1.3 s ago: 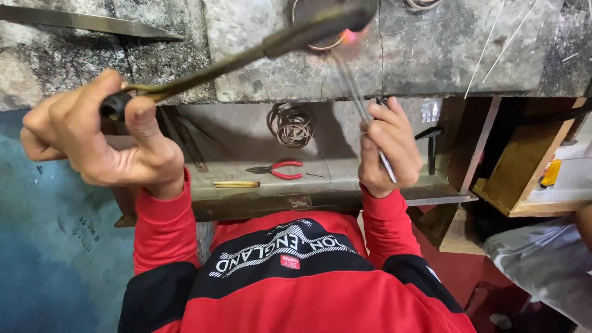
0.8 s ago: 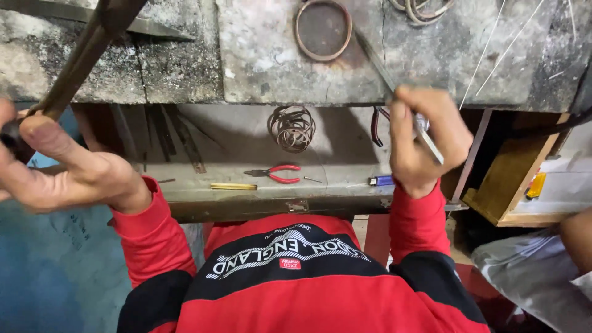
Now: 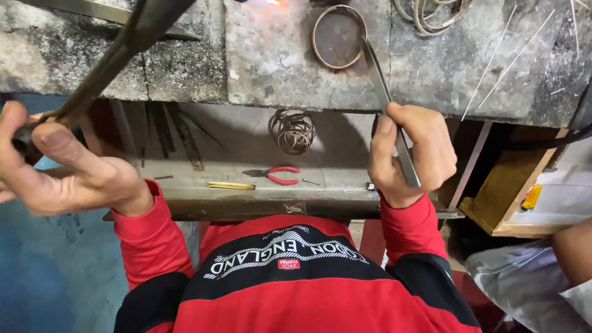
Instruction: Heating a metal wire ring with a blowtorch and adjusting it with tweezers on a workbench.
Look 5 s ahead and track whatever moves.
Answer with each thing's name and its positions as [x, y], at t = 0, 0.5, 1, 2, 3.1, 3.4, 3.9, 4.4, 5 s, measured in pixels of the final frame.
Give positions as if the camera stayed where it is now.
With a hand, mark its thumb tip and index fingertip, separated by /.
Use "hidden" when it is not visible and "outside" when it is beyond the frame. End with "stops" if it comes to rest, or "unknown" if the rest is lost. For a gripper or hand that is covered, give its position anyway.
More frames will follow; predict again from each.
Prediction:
gas blowtorch: [106, 65] [175, 67] [226, 95] [166, 86] [182, 88] [163, 87] [187, 100] [177, 78] [227, 86]
long metal tweezers: [389, 109] [413, 97] [377, 133] [367, 126] [361, 126] [364, 128] [362, 126] stops
left hand: [42, 133]/[21, 111] [97, 125]/[71, 101] [135, 136]/[114, 106] [86, 150]/[58, 116] [89, 147]/[64, 111] [80, 150]/[55, 120] [102, 156]/[77, 125] [85, 146]/[52, 113] [133, 138]/[109, 107]
right hand: [394, 118]/[395, 112] [412, 121]/[417, 107] [381, 149]/[389, 139] [373, 144]/[375, 137] [367, 146]/[369, 139] [369, 146]/[374, 140] [367, 143]/[370, 137] [366, 141]/[367, 136] [364, 142]/[365, 136]

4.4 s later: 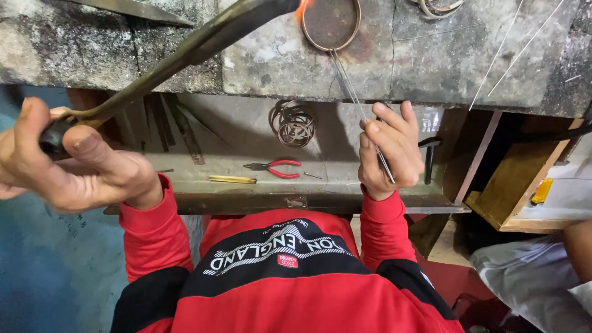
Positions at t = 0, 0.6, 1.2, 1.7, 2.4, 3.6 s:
gas blowtorch: [168, 67] [221, 75] [192, 51] [207, 60] [209, 95] [225, 69]
left hand: [73, 138]/[39, 105] [121, 130]/[98, 98] [113, 109]/[88, 76] [121, 114]/[99, 85] [112, 145]/[93, 116] [123, 118]/[104, 89]

